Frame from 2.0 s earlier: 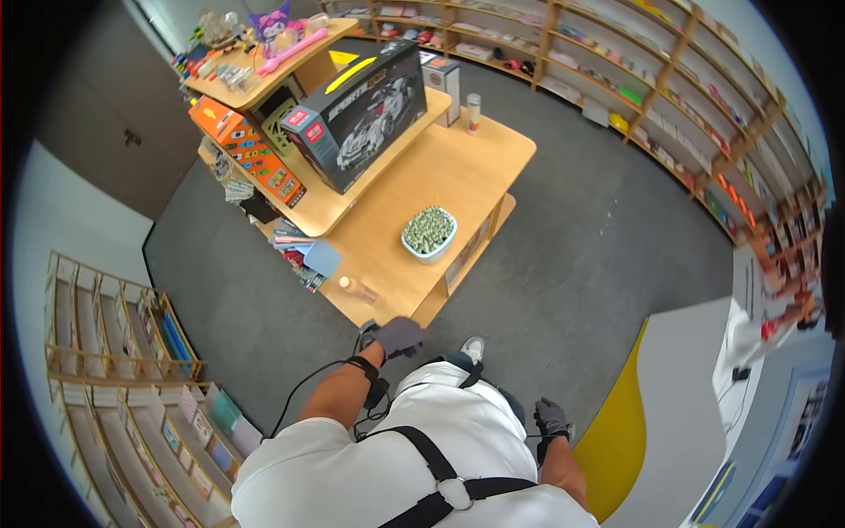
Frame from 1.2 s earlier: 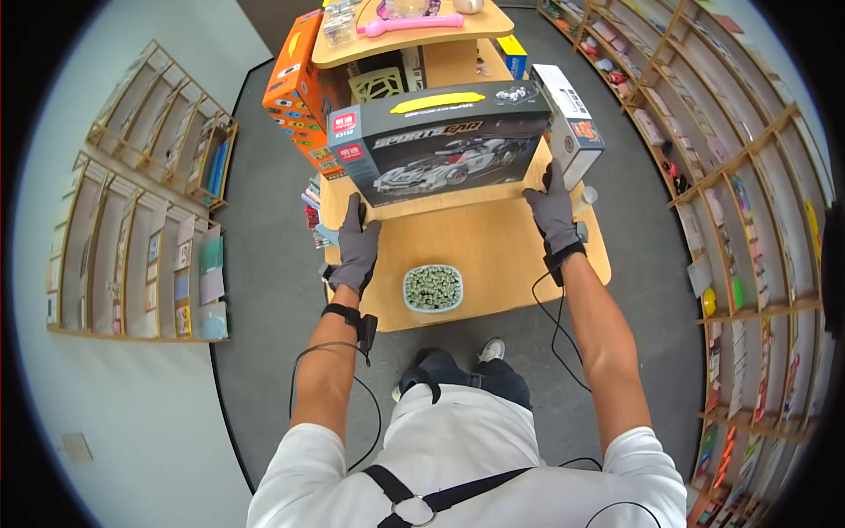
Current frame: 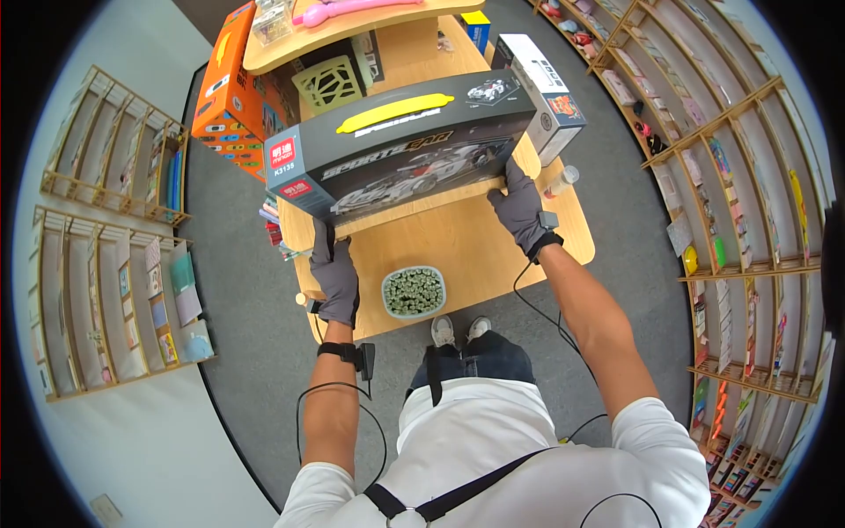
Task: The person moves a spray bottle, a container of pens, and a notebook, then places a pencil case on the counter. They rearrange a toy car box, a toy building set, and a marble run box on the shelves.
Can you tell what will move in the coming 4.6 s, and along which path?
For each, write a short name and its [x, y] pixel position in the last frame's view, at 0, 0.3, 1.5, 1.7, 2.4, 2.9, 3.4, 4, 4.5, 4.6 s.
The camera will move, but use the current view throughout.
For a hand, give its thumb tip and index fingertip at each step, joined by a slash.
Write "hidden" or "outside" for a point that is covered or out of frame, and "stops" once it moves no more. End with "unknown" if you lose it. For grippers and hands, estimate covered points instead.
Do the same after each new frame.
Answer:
black sports car toy box: [403, 152] [399, 146] [426, 147] stops
left hand: [342, 242]/[321, 216] [344, 243]/[323, 220] [549, 353]/[543, 360] [588, 312]/[580, 321] [618, 238]/[615, 250] [639, 174]/[641, 186] [602, 87]/[583, 78] [548, 67]/[517, 50] [545, 64]/[513, 46] [546, 59]/[514, 45]
right hand: [492, 190]/[500, 153] [496, 191]/[506, 150] [621, 383]/[622, 378] [638, 330]/[635, 320] [661, 239]/[658, 233] [649, 146]/[644, 143] [640, 135]/[632, 133] [606, 94]/[601, 94] [525, 34]/[509, 31] [506, 14]/[487, 6]

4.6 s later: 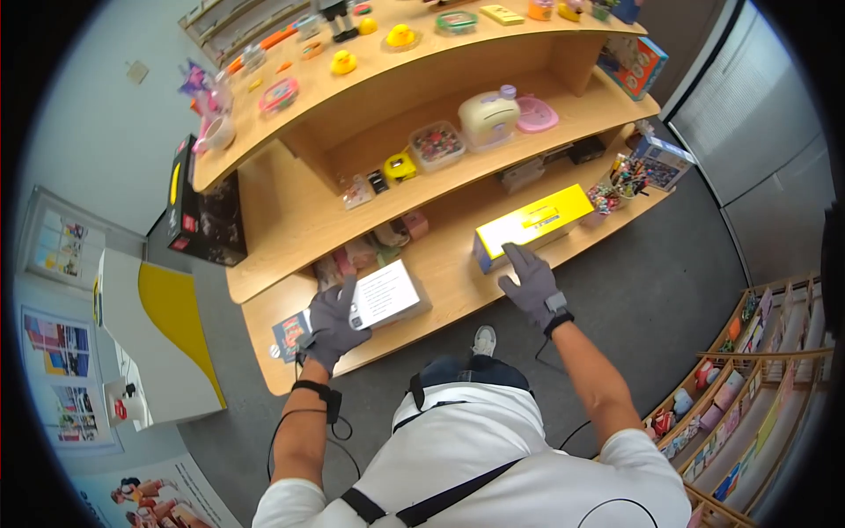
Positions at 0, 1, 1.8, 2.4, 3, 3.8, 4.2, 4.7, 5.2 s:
right hand: [502, 278]/[507, 245] [509, 219]/[517, 197] [508, 220]/[515, 199] [422, 192]/[411, 166] [469, 124]/[458, 100] [436, 150]/[422, 121] [416, 165]/[408, 137] [427, 161]/[419, 132] [396, 175]/[381, 150]

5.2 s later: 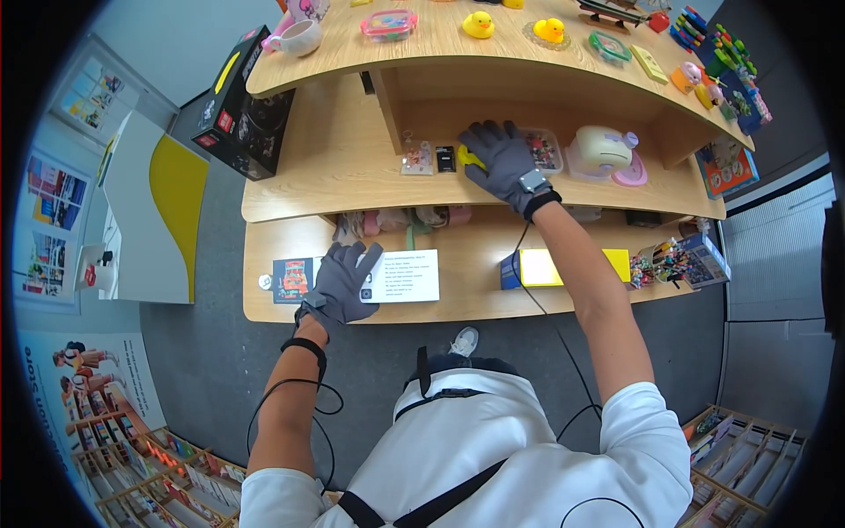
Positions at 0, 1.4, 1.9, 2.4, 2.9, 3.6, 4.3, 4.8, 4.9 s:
white and navy toy tool set box: [357, 277] [357, 277] [357, 277] [357, 276] [360, 279] [290, 150] [314, 161] [299, 160] [295, 159]
left hand: [373, 299]/[375, 247] [373, 295]/[374, 246] [371, 296]/[371, 248] [318, 301]/[320, 254] [291, 311]/[298, 254] [199, 193]/[208, 106] [223, 186]/[229, 105] [224, 185]/[200, 120] [230, 191]/[188, 143]
right hand: [472, 165]/[468, 132] [420, 179]/[410, 159] [409, 284]/[385, 238] [413, 298]/[390, 245] [418, 303]/[391, 244] [381, 145]/[324, 58] [379, 141]/[346, 77] [357, 141]/[368, 70] [354, 156]/[391, 93]

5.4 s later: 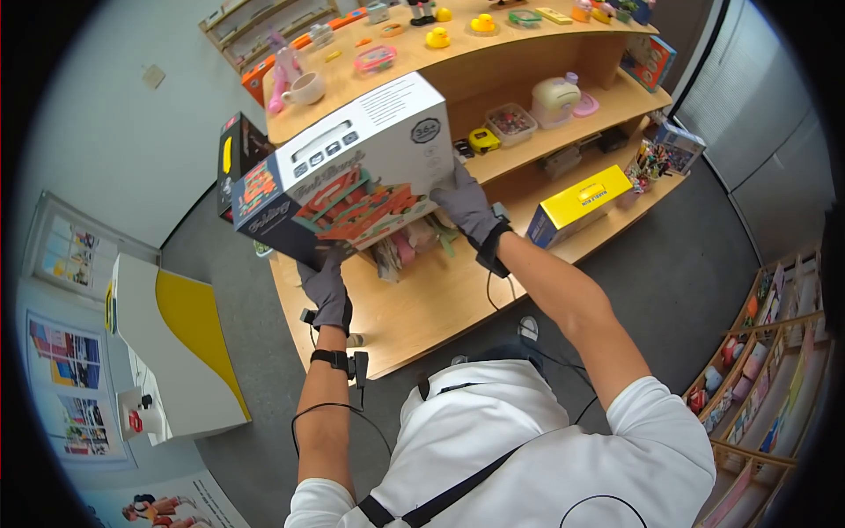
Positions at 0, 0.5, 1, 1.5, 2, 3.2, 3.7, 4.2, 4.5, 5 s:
left hand: [331, 251]/[307, 244] [334, 254]/[315, 247] [335, 254]/[317, 248] [336, 247]/[311, 246] [328, 252]/[304, 249] [436, 326]/[417, 301] [421, 428]/[412, 427] [525, 382]/[514, 371] [550, 368]/[537, 361] [625, 300]/[610, 304]
right hand: [434, 191]/[444, 156] [465, 167]/[453, 154] [464, 164]/[454, 147] [433, 191]/[435, 173] [434, 192]/[442, 180] [548, 381]/[556, 367] [574, 411]/[575, 404] [612, 396]/[615, 388] [626, 398]/[627, 392] [650, 410]/[648, 410]

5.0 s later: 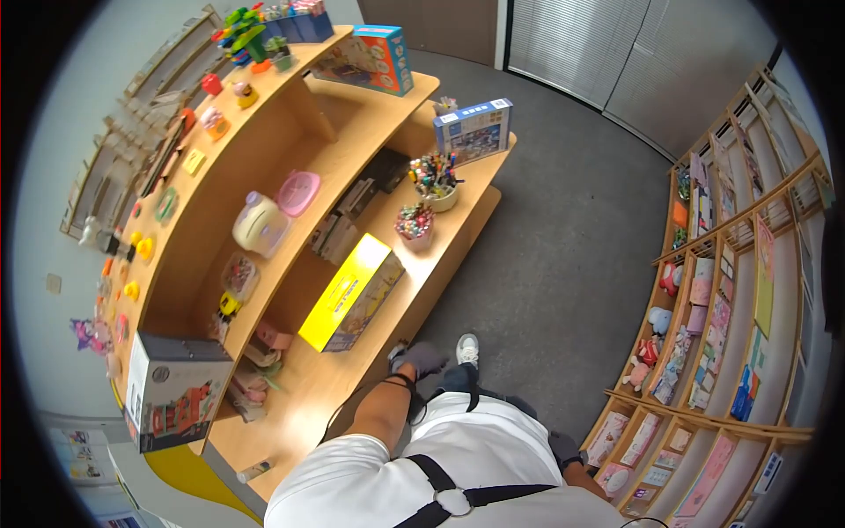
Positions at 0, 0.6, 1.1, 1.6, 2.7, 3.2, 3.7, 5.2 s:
left hand: [448, 360]/[435, 367] [444, 303]/[434, 310] [505, 250]/[495, 258] [487, 304]/[489, 316] [559, 295]/[560, 306] [573, 265]/[569, 277] [574, 286]/[577, 296] [502, 323]/[469, 329]
right hand: [546, 438]/[549, 432] [579, 348]/[579, 344] [598, 203]/[596, 198] [555, 217]/[549, 215] [578, 202]/[573, 200] [576, 213]/[567, 210] [574, 208]/[565, 206] [570, 203]/[563, 201]

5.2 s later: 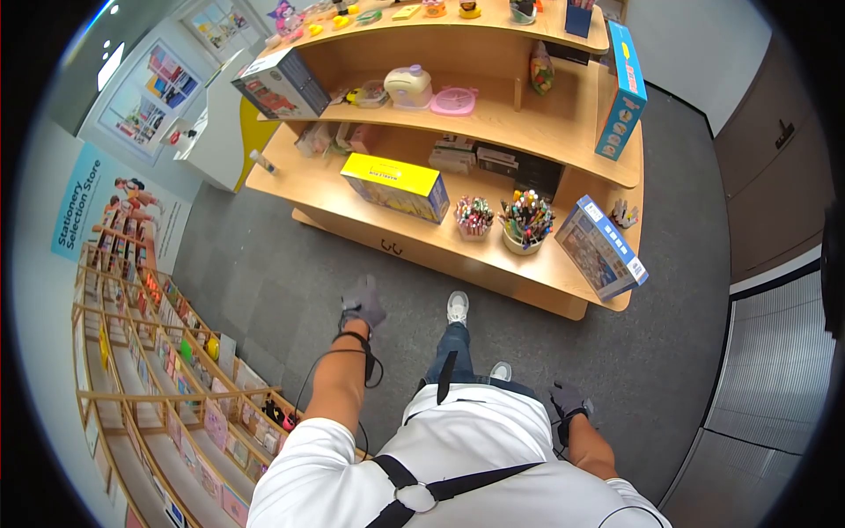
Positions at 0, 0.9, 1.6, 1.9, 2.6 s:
yellow and blue marble run box: [395, 186] [402, 180] [471, 121] [544, 110] [537, 107]
left hand: [378, 309]/[370, 280] [392, 171]/[406, 154] [455, 110]/[484, 73] [542, 103]/[557, 76] [539, 98]/[553, 76]
right hand: [548, 387]/[555, 381] [522, 325]/[530, 324] [550, 350]/[555, 350] [566, 366]/[570, 363] [573, 391]/[574, 389]

